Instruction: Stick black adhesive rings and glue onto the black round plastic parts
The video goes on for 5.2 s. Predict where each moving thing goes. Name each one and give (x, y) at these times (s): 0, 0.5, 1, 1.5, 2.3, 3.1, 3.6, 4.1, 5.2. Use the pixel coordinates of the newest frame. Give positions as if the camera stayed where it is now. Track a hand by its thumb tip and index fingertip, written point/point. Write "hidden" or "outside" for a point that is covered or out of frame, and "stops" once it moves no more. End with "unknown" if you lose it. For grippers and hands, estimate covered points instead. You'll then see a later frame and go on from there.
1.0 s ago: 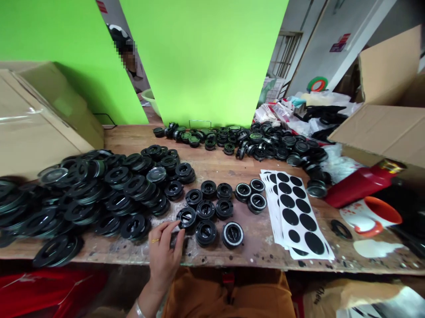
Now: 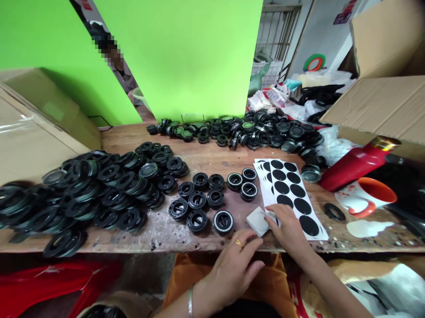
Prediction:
stack of white backing paper squares: (259, 221) (259, 220) (256, 223) (252, 227) stops
white adhesive ring: (259, 221) (243, 222) (224, 223) (195, 223) stops
white adhesive ring: hidden hidden hidden hidden hidden (257, 222) (258, 222) (261, 222) (215, 199)
left hand: (259, 263)/(265, 242) (262, 250)/(259, 221) (203, 238)/(206, 232) (187, 241)/(188, 226) (186, 242)/(186, 227) (198, 235)/(202, 225) (196, 224)/(198, 213) (194, 220)/(195, 210) (212, 217)/(209, 204)
right hand: (267, 216)/(265, 211) (268, 234)/(267, 237) (227, 217)/(231, 217) (199, 215)/(196, 218) (222, 226)/(219, 220) unknown

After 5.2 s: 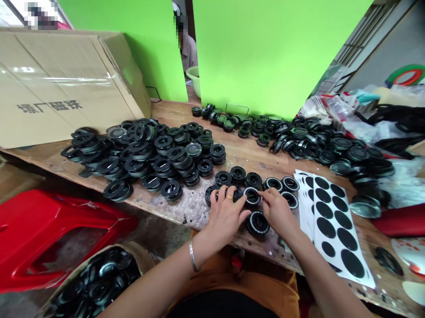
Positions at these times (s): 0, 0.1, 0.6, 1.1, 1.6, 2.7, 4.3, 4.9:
stack of white backing paper squares: (299, 238) (299, 238) (294, 238) (290, 242) stops
white adhesive ring: hidden hidden hidden (303, 238) (296, 239) (254, 179) stops
white adhesive ring: hidden hidden hidden hidden hidden hidden (300, 242) (291, 243)
left hand: (248, 211)/(248, 198) (248, 211)/(248, 197) (270, 250)/(276, 237) (268, 241)/(274, 231) (251, 227)/(256, 219) (251, 190)/(249, 180) (235, 209)/(237, 199) (217, 202)/(219, 192)
right hand: (264, 197)/(254, 194) (267, 200)/(257, 195) (304, 253)/(298, 240) unknown

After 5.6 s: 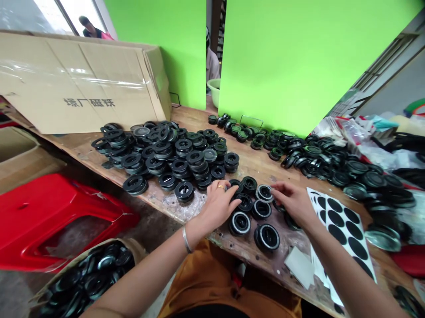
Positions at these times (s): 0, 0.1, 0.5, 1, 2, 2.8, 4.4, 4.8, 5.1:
white adhesive ring: (265, 192) (256, 184) (249, 183) stops
white adhesive ring: hidden hidden hidden hidden hidden hidden (312, 267) (304, 269) (303, 268)
left hand: (238, 201)/(239, 188) (243, 199)/(243, 185) (248, 195)/(245, 185) (250, 195)/(247, 184) (249, 190)/(246, 181) (254, 190)/(244, 184) (246, 234)/(251, 227) (233, 224)/(238, 216) (223, 218)/(227, 210)
right hand: (271, 190)/(270, 189) (259, 178)/(260, 180) (258, 179)/(253, 180) (260, 181)/(254, 179) (250, 184)/(251, 179) (254, 187)/(255, 182) unknown

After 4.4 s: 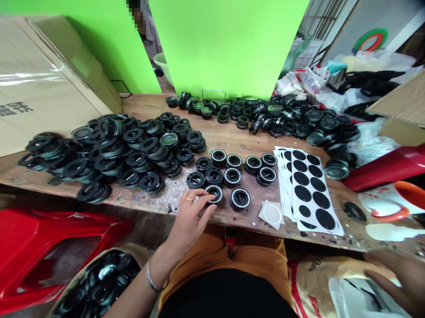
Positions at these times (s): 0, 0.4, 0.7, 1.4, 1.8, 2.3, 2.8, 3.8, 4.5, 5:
white adhesive ring: (271, 214) (268, 217) (269, 217) (255, 192) (200, 163) stops
white adhesive ring: hidden hidden hidden hidden hidden hidden hidden (271, 215) (265, 218) (232, 186)
left hand: (213, 206)/(217, 198) (198, 201)/(202, 192) (188, 198)/(192, 191) (182, 193)/(184, 183) (194, 182)/(192, 169) (198, 179)/(195, 170) (189, 192)/(188, 176) (201, 199)/(204, 188) (184, 201)/(186, 191) (181, 200)/(181, 188)

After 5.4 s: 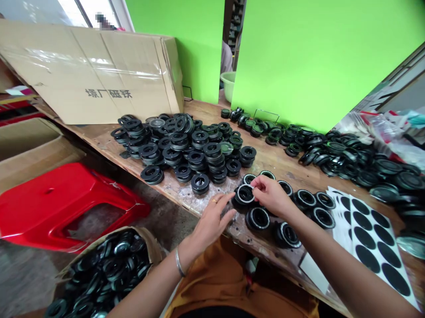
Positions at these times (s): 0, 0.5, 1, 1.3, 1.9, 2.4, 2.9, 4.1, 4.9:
stack of white backing paper squares: (314, 272) (314, 272) (314, 272) (314, 272) (314, 272) (314, 272) (313, 260) (319, 264) outside
left hand: (234, 210)/(236, 194) (235, 214)/(236, 194) (234, 213)/(236, 196) (234, 212)/(236, 197) (233, 213)/(237, 196) (235, 210)/(238, 194) (287, 247)/(299, 235) (291, 269)/(315, 270) (286, 249)/(304, 242)
right hand: (255, 191)/(251, 187) (252, 188)/(249, 188) (250, 190)/(244, 193) (253, 195)/(248, 200) (295, 210)/(282, 203) (308, 260)/(293, 235) (326, 277)/(335, 254) (317, 269)/(324, 249) outside

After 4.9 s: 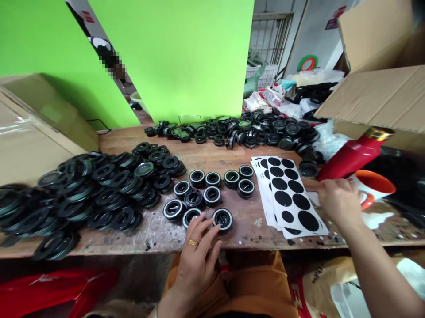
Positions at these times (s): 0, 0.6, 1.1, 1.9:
stack of white backing paper squares: (312, 190) (322, 195) stops
sheet of black round stickers: (292, 195) (289, 193) (286, 197) (282, 189)
left hand: (214, 241)/(222, 227) (277, 253)/(282, 234) (278, 227)/(279, 213) (286, 227)/(271, 185)
right hand: (320, 186)/(318, 187) (295, 202)/(295, 194) (283, 200)/(283, 199) (279, 210)/(282, 216)

